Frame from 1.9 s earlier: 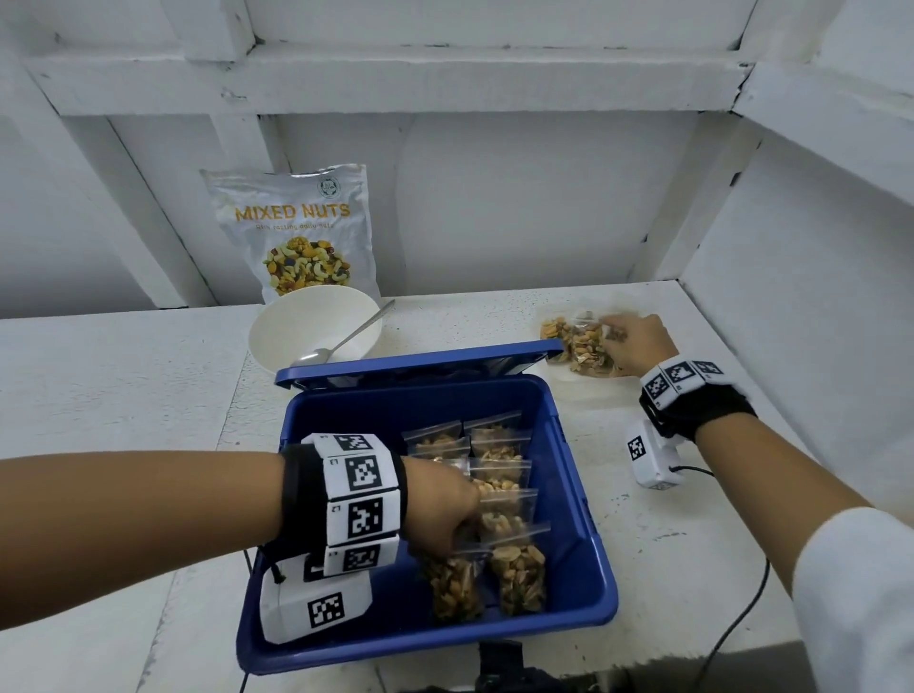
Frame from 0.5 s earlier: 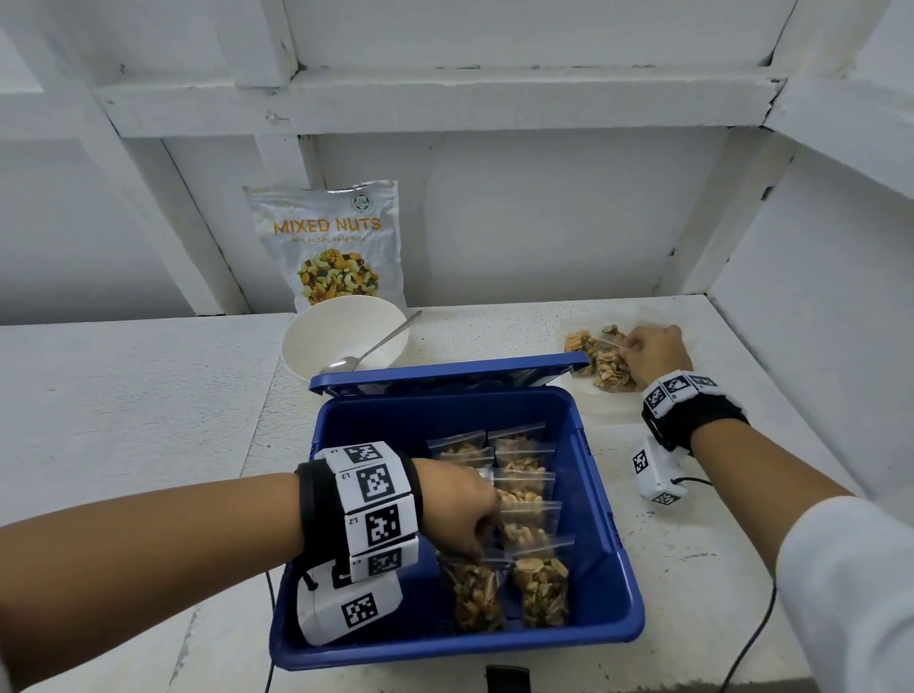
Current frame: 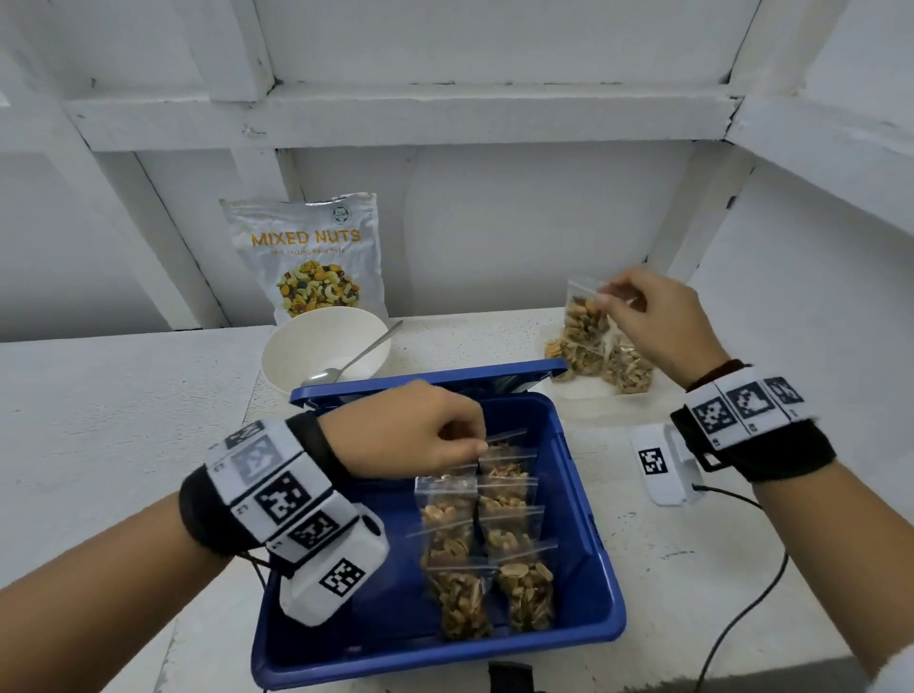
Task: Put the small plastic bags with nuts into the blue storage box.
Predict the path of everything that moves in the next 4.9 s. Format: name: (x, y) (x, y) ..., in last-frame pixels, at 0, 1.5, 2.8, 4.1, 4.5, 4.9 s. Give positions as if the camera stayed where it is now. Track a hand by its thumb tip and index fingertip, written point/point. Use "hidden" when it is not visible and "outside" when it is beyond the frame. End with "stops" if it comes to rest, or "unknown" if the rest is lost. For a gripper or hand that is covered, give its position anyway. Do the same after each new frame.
small bag of nuts: (584, 317) (484, 430) (469, 476) (381, 480) (379, 474) (368, 487)
small bag of nuts: (628, 367) (628, 367) (628, 367) (622, 370) (614, 354) (583, 325)
left hand: (491, 446)/(488, 451) (472, 369)/(474, 376) (472, 418)/(477, 427) (371, 449)/(373, 458) (381, 445)/(379, 442) (431, 407)/(432, 397)
right hand: (601, 293)/(599, 290) (524, 377)/(522, 383) (482, 425)/(481, 436) (643, 354)/(640, 352) (631, 318)/(627, 323) (606, 264)/(595, 266)

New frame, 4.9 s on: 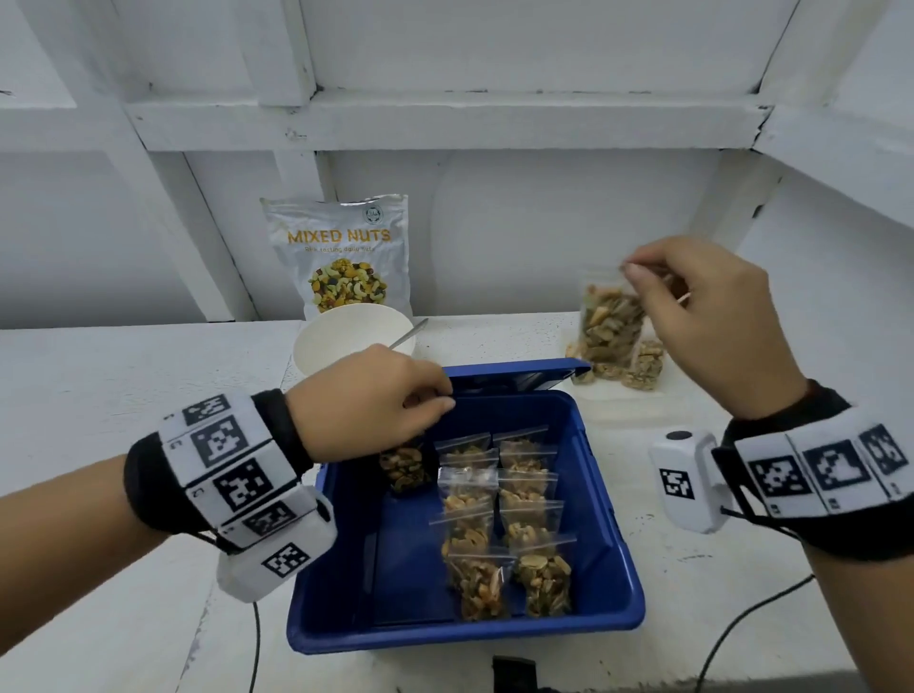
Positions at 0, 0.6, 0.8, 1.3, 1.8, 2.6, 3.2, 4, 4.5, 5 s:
small bag of nuts: (610, 323) (486, 408) (460, 403) (464, 422) (448, 422) (446, 417) (455, 428) (399, 489) (408, 484) (408, 486)
small bag of nuts: (644, 364) (644, 364) (644, 364) (644, 364) (644, 364) (644, 364) (644, 364) (644, 364) (637, 361) (650, 324)
left hand: (461, 396)/(461, 389) (460, 352)/(466, 353) (453, 350)/(457, 356) (452, 364)/(455, 370) (451, 365)/(455, 366) (452, 360)/(455, 366) (463, 373)/(462, 381) (399, 461)/(402, 467) (412, 448)/(419, 446) (425, 447)/(426, 441)
right hand: (634, 264)/(624, 267) (514, 351)/(496, 355) (497, 368)/(490, 355) (498, 370)/(494, 381) (482, 370)/(477, 377) (480, 373)/(473, 374) (472, 380)/(468, 380) (658, 346)/(675, 333) (663, 351)/(656, 351) (666, 289)/(660, 291)

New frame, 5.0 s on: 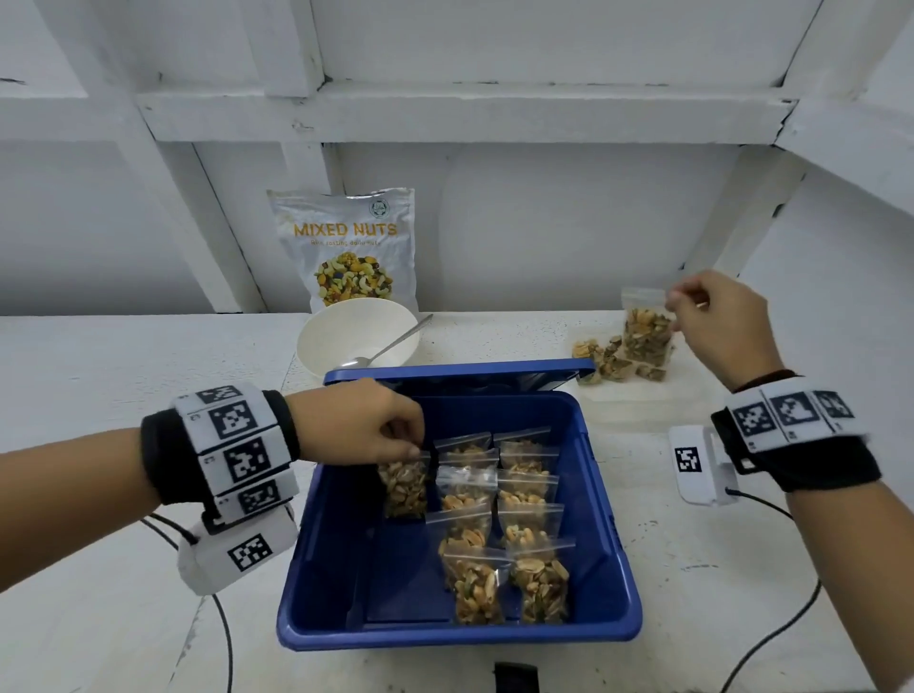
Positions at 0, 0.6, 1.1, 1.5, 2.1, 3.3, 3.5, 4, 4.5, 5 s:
small bag of nuts: (647, 329) (433, 471) (362, 523) hidden hidden (379, 529) (386, 519) (398, 496) (382, 505) (382, 505)
small bag of nuts: (587, 356) (587, 356) (587, 356) (587, 356) (587, 356) (587, 356) (587, 356) (587, 356) (587, 340) (553, 305)
left hand: (422, 445)/(424, 439) (472, 350)/(467, 346) (425, 337)/(432, 345) (441, 364)/(442, 361) (431, 376)/(435, 384) (398, 480)/(401, 492) (393, 496)/(398, 501) (393, 468)/(388, 472) (425, 458)/(422, 454) (471, 300)/(476, 289)
right hand: (676, 289)/(670, 291) (522, 330)/(511, 337) (492, 358)/(486, 353) (493, 359)/(484, 371) (459, 382)/(456, 393) (616, 316)/(605, 313) (603, 350)/(598, 326) (598, 337)/(594, 330) (590, 318)/(589, 321) (573, 250)/(568, 252)

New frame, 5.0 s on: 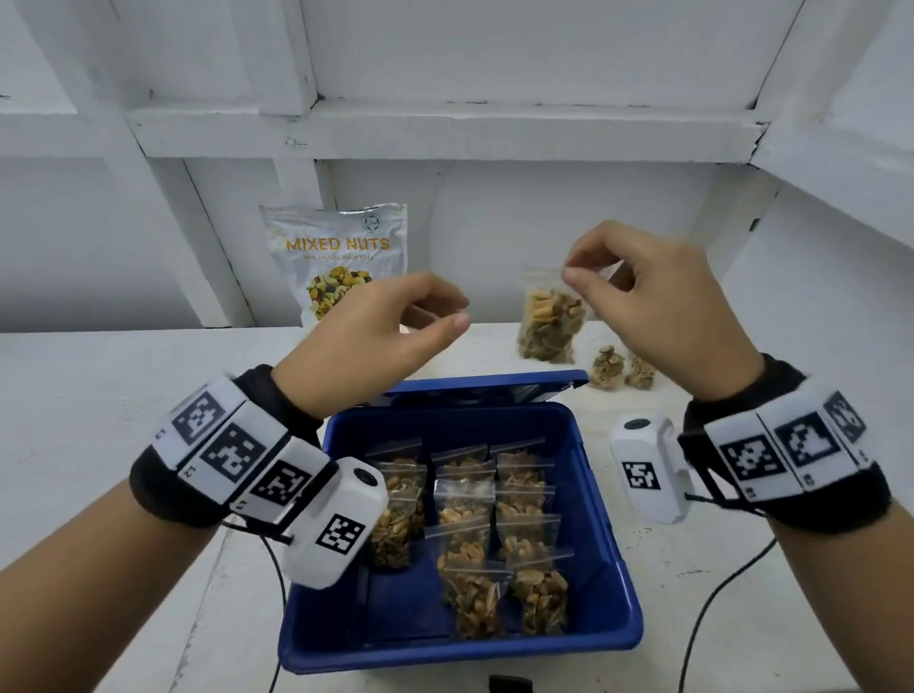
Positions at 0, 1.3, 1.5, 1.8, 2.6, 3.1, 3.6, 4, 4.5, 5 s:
small bag of nuts: (550, 319) (468, 389) (472, 396) (481, 410) (445, 442) (394, 531) (394, 548) (397, 561) stops
small bag of nuts: (607, 367) (607, 367) (607, 367) (607, 367) (607, 367) (607, 367) (606, 366) (598, 330) (534, 335) (463, 429)
left hand: (472, 315)/(476, 304) (471, 336)/(471, 340) (471, 340)/(476, 345) (481, 348)/(483, 357) (451, 410)/(446, 420) (410, 502)/(408, 506) (395, 495)/(396, 500) (406, 486)/(407, 487) (477, 351)/(480, 329) (471, 359)/(467, 361)
right hand: (569, 266)/(564, 268) (503, 343)/(500, 350) (494, 349)/(493, 356) (495, 356)/(496, 368) (519, 352)/(501, 338) (596, 341)/(590, 322) (625, 343)/(619, 346) (621, 301)/(609, 304) (541, 270)/(536, 270) (488, 351)/(483, 354)

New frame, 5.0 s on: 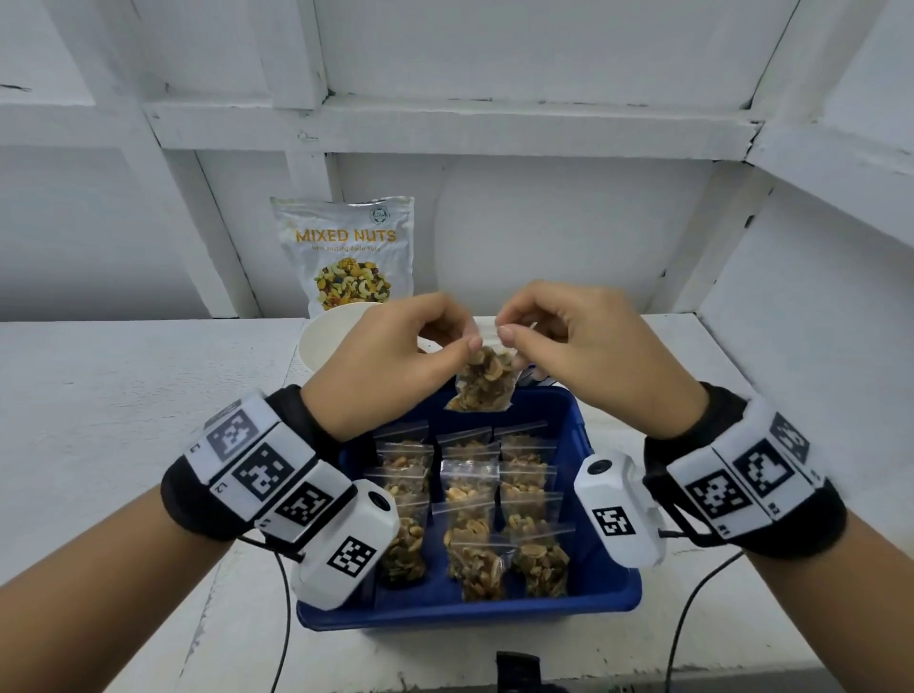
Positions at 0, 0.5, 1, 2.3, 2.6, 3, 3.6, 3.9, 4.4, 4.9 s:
small bag of nuts: (484, 376) (477, 372) (482, 394) (428, 481) (407, 546) (395, 577) (391, 568) stops
small bag of nuts: (644, 339) (644, 339) (644, 339) (644, 339) (644, 339) (645, 340) (600, 273) (512, 291) (450, 348) (434, 354)
left hand: (481, 335)/(477, 338) (467, 326)/(468, 337) (491, 333)/(487, 347) (442, 454)/(440, 465) (419, 510)/(422, 516) (407, 531)/(394, 528) (464, 411)/(461, 412) (479, 318)/(479, 304) (455, 320)/(455, 323) (460, 327)/(457, 323)
right hand: (498, 328)/(493, 330) (524, 327)/(519, 335) (522, 340)/(520, 347) (583, 303)/(568, 302) (649, 338)/(655, 324) (647, 342)/(656, 325) (605, 269)/(597, 268) (525, 297)/(523, 297) (493, 320)/(485, 318) (502, 329)/(496, 332)

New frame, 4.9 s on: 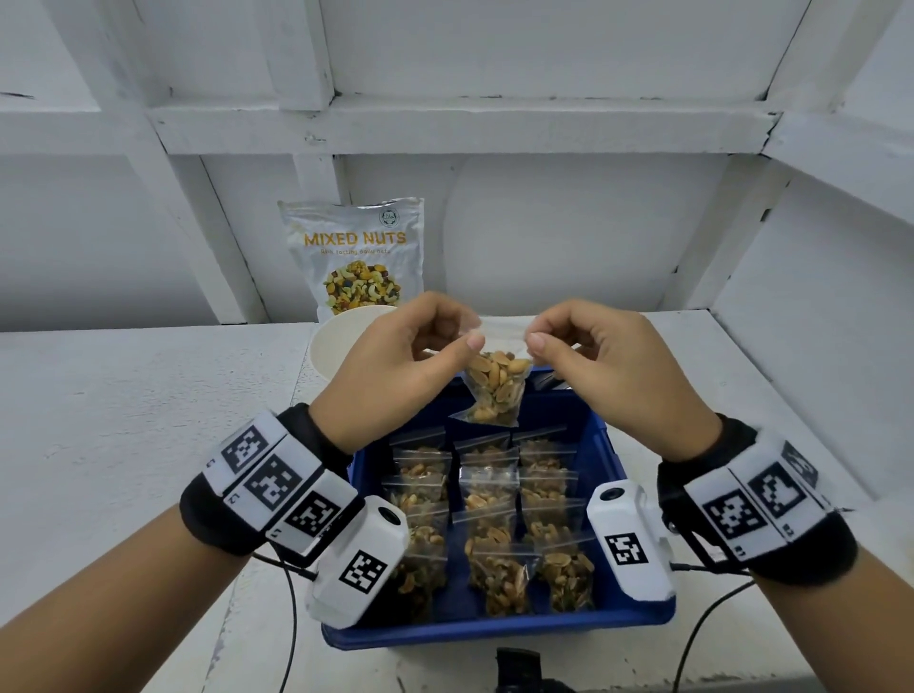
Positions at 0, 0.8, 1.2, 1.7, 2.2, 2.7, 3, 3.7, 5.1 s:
small bag of nuts: (496, 381) (496, 394) (495, 394) (501, 433) (487, 540) (469, 584) (464, 585) (444, 589) (444, 589)
blue storage box lid: (479, 376) (479, 376) (479, 376) (479, 376) (479, 376) (479, 376) (479, 376) (479, 376) (489, 444)
left hand: (484, 334)/(481, 330) (491, 341)/(492, 349) (486, 345)/(489, 346) (504, 396)/(500, 403) (485, 507)/(479, 513) (482, 548)/(477, 545) (476, 554)/(473, 549) (381, 317)/(380, 327) (348, 438)/(348, 426)
right hand: (527, 336)/(522, 339) (509, 353)/(503, 360) (519, 355)/(519, 362) (530, 387)/(512, 383) (643, 516)/(646, 470) (617, 516)/(627, 458) (616, 515)/(626, 457) (630, 356)/(610, 353) (602, 442)/(597, 392)

